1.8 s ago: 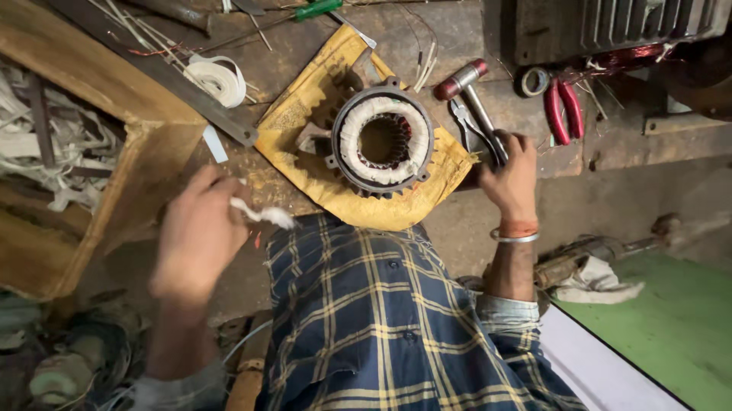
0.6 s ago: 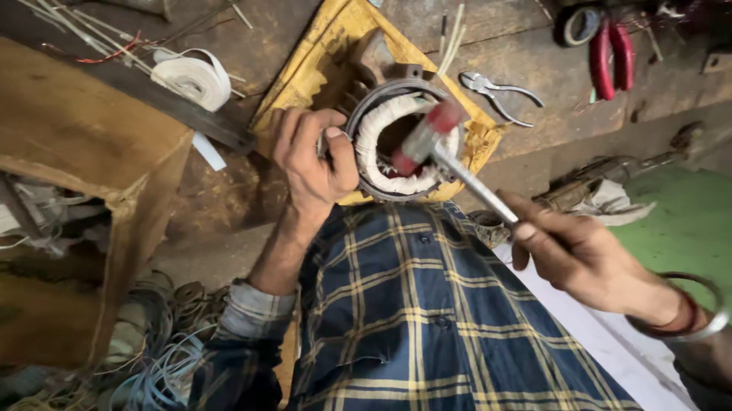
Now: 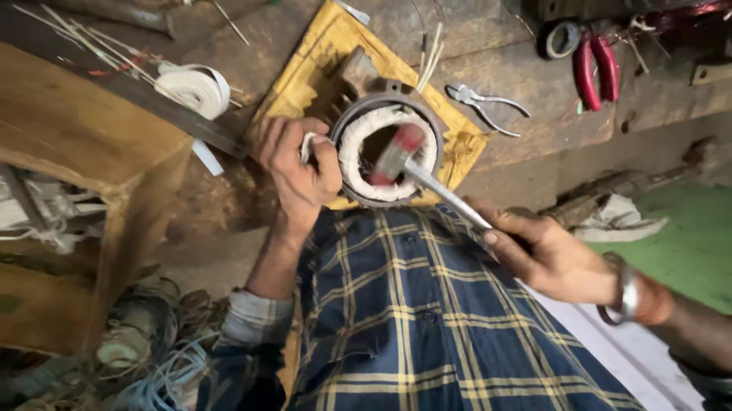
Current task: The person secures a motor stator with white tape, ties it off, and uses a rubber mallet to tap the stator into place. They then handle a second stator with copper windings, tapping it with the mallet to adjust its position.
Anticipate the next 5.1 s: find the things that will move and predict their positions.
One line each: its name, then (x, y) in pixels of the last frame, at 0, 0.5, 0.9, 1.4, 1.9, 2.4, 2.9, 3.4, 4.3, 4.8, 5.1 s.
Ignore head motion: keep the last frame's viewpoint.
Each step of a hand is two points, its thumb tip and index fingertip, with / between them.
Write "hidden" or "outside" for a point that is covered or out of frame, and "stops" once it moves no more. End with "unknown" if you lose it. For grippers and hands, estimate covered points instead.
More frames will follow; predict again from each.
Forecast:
stator with white taped windings: (387, 146) (386, 140) (385, 140) (385, 141) (385, 139) (385, 136) (379, 134) (380, 136) (382, 136) (390, 141) (389, 145)
red-tipped mallet: (426, 179) (429, 160) (437, 140) (452, 48) (475, 17) (447, 255) (415, 128) (428, 144) (505, 224) (468, 130) (399, 240)
scrap of white tape: (309, 145) (306, 142) (305, 140) (299, 141) (299, 140) (300, 137) (294, 137) (293, 138) (295, 133) (298, 142) (302, 148)
left hand: (315, 135)/(318, 124) (314, 131)/(317, 122) (313, 131)/(314, 122) (309, 130)/(311, 119) (306, 127)/(309, 119) (307, 122)/(312, 115) (302, 121)/(309, 118) (298, 118)/(305, 116) (296, 115)/(303, 112) (313, 123)/(320, 118) (319, 134)/(326, 130)
right hand: (497, 246)/(483, 232) (516, 218)/(494, 179) (535, 187)/(499, 155) (567, 99)/(527, 65) (579, 95)/(546, 52) (542, 205)/(514, 236) (524, 86)/(478, 104) (519, 49)/(472, 92) (553, 118)/(547, 101) (567, 163)/(589, 148) (508, 266)/(510, 249)

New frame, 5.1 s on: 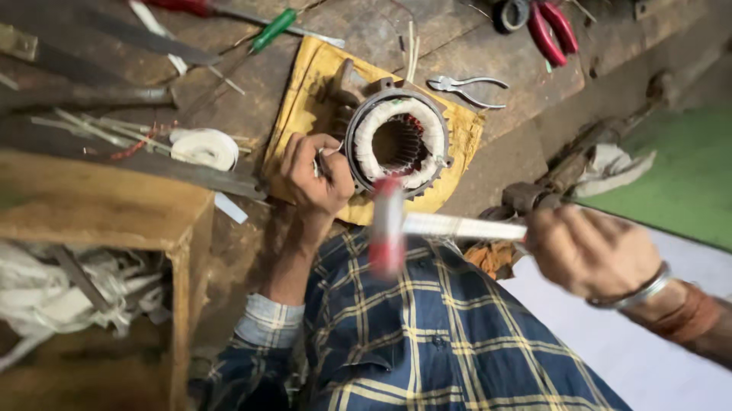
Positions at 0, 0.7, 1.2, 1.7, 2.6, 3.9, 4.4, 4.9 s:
stator with white taped windings: (395, 139) (398, 146) (396, 147) (378, 155) (379, 140) (394, 139) (394, 139) (387, 138)
red-tipped mallet: (429, 225) (396, 235) (430, 225) (418, 181) (469, 157) (511, 55) stops
scrap of white tape: (321, 160) (321, 167) (320, 169) (299, 173) (312, 161) (140, 117) stops
left hand: (326, 150)/(331, 144) (326, 155)/(333, 150) (326, 154)/(330, 151) (313, 161)/(316, 156) (359, 160)/(325, 152) (509, 271)/(476, 212) outside outside/(528, 328)
right hand: (539, 216)/(536, 198) (505, 231)/(513, 215) (481, 261)/(492, 253) (442, 260)/(432, 281) (495, 217)/(496, 223) (454, 76)/(451, 59) (438, 69)/(440, 57) (392, 194)/(412, 107)

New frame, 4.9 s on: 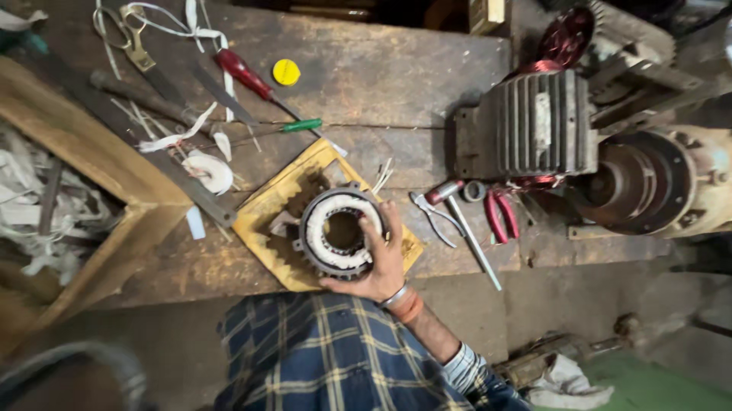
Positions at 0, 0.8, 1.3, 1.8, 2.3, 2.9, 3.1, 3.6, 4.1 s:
stator with white taped windings: (341, 232) (354, 231) (389, 140) (383, 77) (387, 67) (392, 53) stops
red-tipped mallet: (462, 223) (462, 223) (462, 223) (462, 223) (462, 223) (462, 223) (472, 236) (496, 228) (531, 232)
yellow woven sack: (286, 211) (286, 211) (286, 211) (286, 211) (286, 211) (286, 211) (286, 211) (304, 228) (324, 227)
silver pliers: (435, 217) (435, 217) (435, 217) (435, 217) (435, 217) (432, 218) (462, 240) (500, 223) (533, 239)
left hand: outside/(327, 359) (301, 178)/(306, 193) (374, 59)/(376, 82) outside (354, 161)/(342, 132) (301, 154)/(303, 113) (289, 142)/(306, 111) (362, 242)/(356, 190) (392, 216)/(374, 177)
right hand: (328, 281)/(368, 219) (414, 236)/(390, 200) (453, 141)/(428, 128) (433, 15)/(434, 40) unknown

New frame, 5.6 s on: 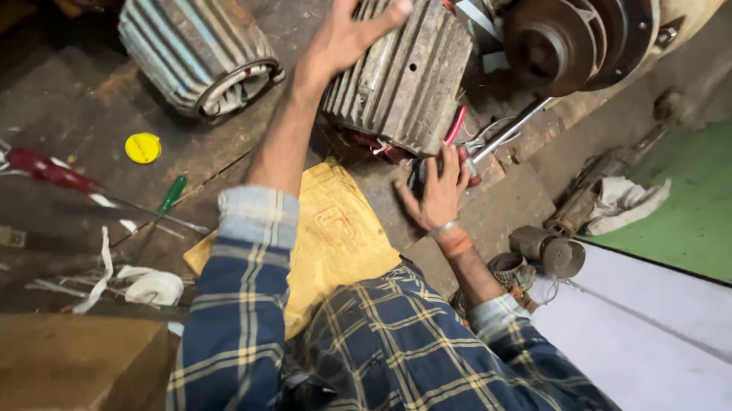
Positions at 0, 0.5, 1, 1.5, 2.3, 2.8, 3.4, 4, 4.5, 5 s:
red-tipped mallet: (489, 148) (507, 129) stops
stator with copper windings: hidden (397, 69) (399, 69) (395, 56) (403, 42) (401, 80) (331, 188) (348, 177) (315, 169) (328, 171)
yellow woven sack: (315, 240) (315, 240) (293, 243) (308, 215) (316, 208) (303, 217) (274, 257) (289, 238) (299, 252) (306, 231)
right hand: (396, 178)/(426, 142) (450, 95)/(458, 69) (364, 145)/(434, 100) (384, 133)/(442, 62) outside (388, 59)/(403, 26) (298, 258)/(299, 213) (312, 245)/(336, 211) (305, 246)/(314, 204) (285, 234)/(315, 201)

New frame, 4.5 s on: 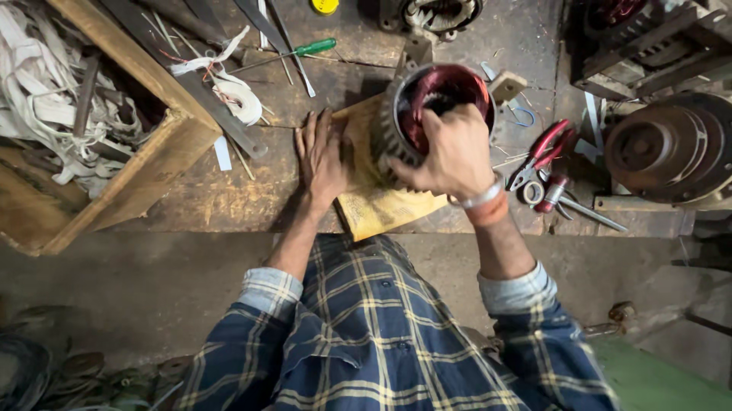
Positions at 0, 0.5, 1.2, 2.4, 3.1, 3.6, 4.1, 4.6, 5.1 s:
stator with copper windings: (440, 116) (441, 129) (443, 109) (395, 141) (390, 153) (393, 160) (394, 154) stops
yellow woven sack: (372, 171) (371, 170) (375, 164) (338, 152) (355, 147) stops
left hand: (349, 137)/(341, 105) (362, 204)/(333, 193) (368, 181)/(361, 176) (317, 188)/(307, 169) (379, 142)/(353, 105) (374, 147)/(360, 113) (436, 206)/(415, 170) (422, 214)/(401, 171) (425, 207)/(413, 172)
right hand: (392, 164)/(428, 136) (377, 147)/(422, 139) (389, 138)/(441, 129) (359, 210)/(374, 149) (394, 215)/(408, 171) (403, 208)/(408, 189) (422, 198)/(417, 182) (571, 200)/(577, 182) (571, 198)/(577, 185)

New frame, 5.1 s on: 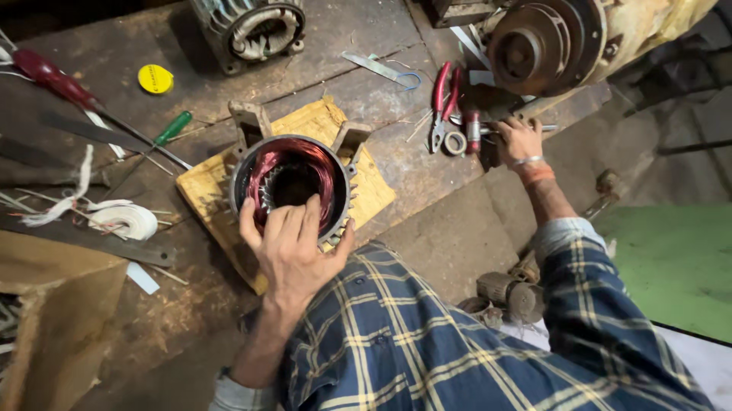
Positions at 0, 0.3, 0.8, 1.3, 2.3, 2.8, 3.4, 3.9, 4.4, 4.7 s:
red-tipped mallet: (492, 130) (491, 100) (371, 49) (331, 70) (349, 117) (396, 132) (411, 174) (469, 221) (422, 168) (390, 187)
stator with copper windings: (292, 188) (294, 187) (303, 183) (309, 182) (309, 188) (297, 183) (296, 186) stops
left hand: (349, 221)/(317, 197) (353, 234)/(311, 206) (357, 232)/(329, 209) (363, 232)/(333, 206) (367, 235)/(324, 229) (345, 212)/(333, 202) (341, 217)/(333, 203) (345, 230)/(328, 205) (356, 210)/(326, 198) (348, 194)/(325, 178)
right hand: (486, 128)/(485, 114) (497, 114)/(495, 98) (413, 126)/(363, 76) (401, 125)/(349, 96) (421, 136)/(386, 125) (434, 165)/(412, 139) (446, 200)/(441, 172) (417, 239)/(413, 225) (418, 200)/(428, 181) (392, 208)/(399, 193)

